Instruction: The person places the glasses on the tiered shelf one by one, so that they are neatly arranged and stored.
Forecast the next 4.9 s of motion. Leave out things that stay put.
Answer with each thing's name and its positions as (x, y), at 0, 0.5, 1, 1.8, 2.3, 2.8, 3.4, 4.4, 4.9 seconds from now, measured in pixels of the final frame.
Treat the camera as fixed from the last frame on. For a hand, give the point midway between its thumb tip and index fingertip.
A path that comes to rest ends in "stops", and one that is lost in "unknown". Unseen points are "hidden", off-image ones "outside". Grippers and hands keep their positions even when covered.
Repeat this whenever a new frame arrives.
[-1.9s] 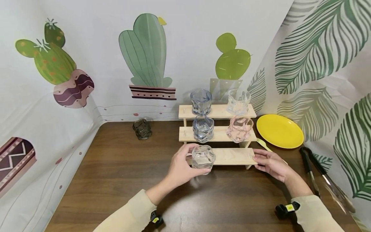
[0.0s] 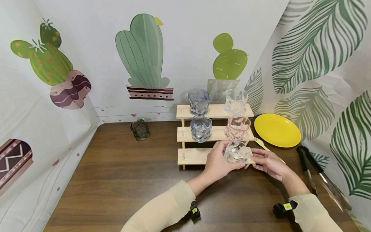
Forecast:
dark smoky faceted glass: (140, 130) (140, 130) (140, 130) (140, 130) (139, 129) (139, 129) (138, 129) (145, 135) (161, 146)
left hand: (239, 154) (235, 157) (207, 174) (137, 131) (138, 127) (139, 127) (138, 127) (145, 133) (160, 143)

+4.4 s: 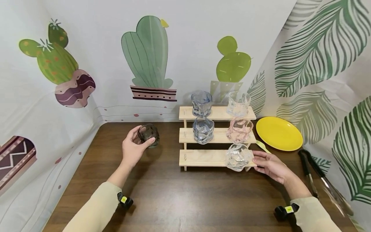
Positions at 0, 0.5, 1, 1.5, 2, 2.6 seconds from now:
dark smoky faceted glass: (148, 135) (164, 146) (184, 153) (200, 156) (203, 156) (204, 155)
left hand: (148, 133) (163, 144) (185, 152) (201, 155) (204, 154) (204, 154)

